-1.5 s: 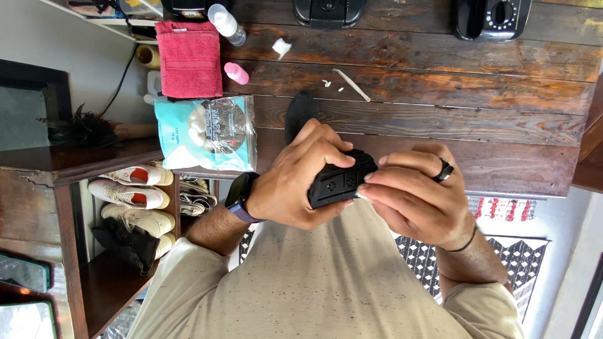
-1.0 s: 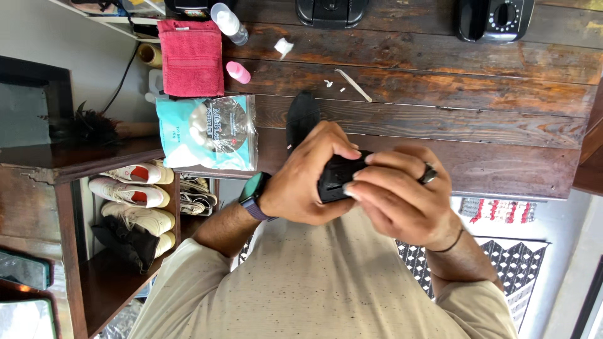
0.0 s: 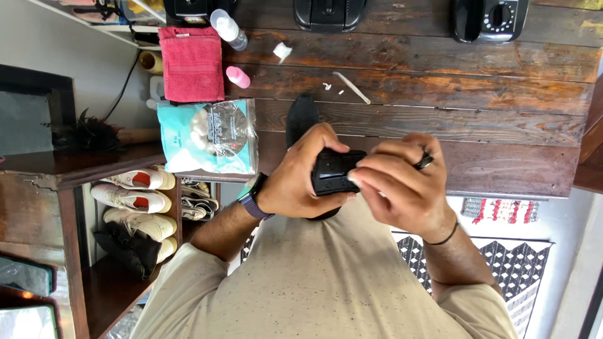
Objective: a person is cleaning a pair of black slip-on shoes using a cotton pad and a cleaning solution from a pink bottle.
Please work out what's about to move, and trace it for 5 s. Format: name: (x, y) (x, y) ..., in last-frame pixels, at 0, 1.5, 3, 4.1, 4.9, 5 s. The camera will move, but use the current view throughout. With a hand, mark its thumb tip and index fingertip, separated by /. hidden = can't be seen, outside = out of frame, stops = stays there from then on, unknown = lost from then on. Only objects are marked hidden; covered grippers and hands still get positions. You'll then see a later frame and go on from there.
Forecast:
black slip-on shoe: (335, 175) (328, 170) (332, 191) (329, 197) (329, 186) (327, 187)
small white cotton pad: (351, 177) (369, 168) (366, 188) (343, 198) (370, 186) (366, 185)
left hand: (349, 189)/(348, 150) (332, 209)/(348, 149) (340, 207)/(344, 170) (350, 209)/(352, 177) (339, 219)/(337, 164) (335, 229)/(335, 164)
right hand: (356, 179)/(353, 178) (369, 163)/(368, 164) (371, 180)/(367, 185) (348, 190)/(346, 194) (368, 181)/(364, 183) (365, 182)/(364, 182)

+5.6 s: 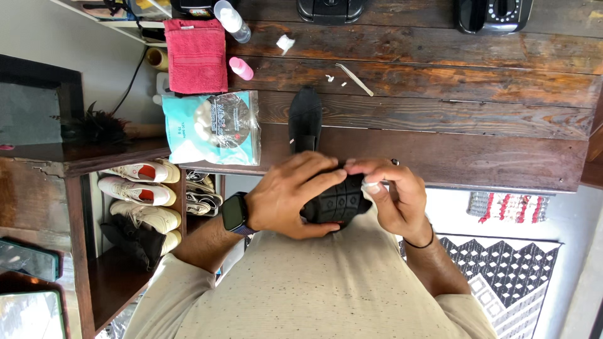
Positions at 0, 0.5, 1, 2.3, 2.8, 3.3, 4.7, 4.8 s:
black slip-on shoe: (335, 198) (339, 190) (340, 190) (348, 150) (351, 152) (353, 147) (344, 195) (343, 192)
small white cotton pad: (370, 187) (366, 201) (364, 195) (348, 176) (363, 172) (351, 173) (377, 190) (378, 194)
left hand: (338, 225)/(348, 172) (340, 210)/(351, 178) (344, 212)/(349, 173) (350, 168)/(357, 137) (354, 173)/(360, 136) (355, 162)/(360, 131) (352, 231)/(359, 181) (352, 222)/(358, 180)
right hand: (370, 181)/(368, 180) (375, 196)/(370, 198) (370, 188)/(365, 192) (353, 173)/(351, 171) (372, 163)/(358, 163) (359, 167)/(349, 167) (380, 193)/(377, 191) (380, 194)/(375, 192)

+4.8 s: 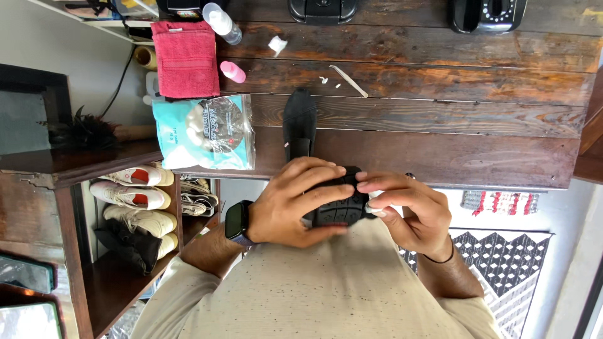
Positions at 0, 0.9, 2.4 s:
black slip-on shoe: (339, 203) (339, 184) (337, 172)
small white cotton pad: (375, 204) (372, 200) (338, 194)
left hand: (349, 234)/(355, 191) (350, 198)/(355, 172) (350, 181)/(357, 153)
right hand: (377, 205)/(372, 203) (369, 188)/(367, 191) (341, 183)/(339, 184)

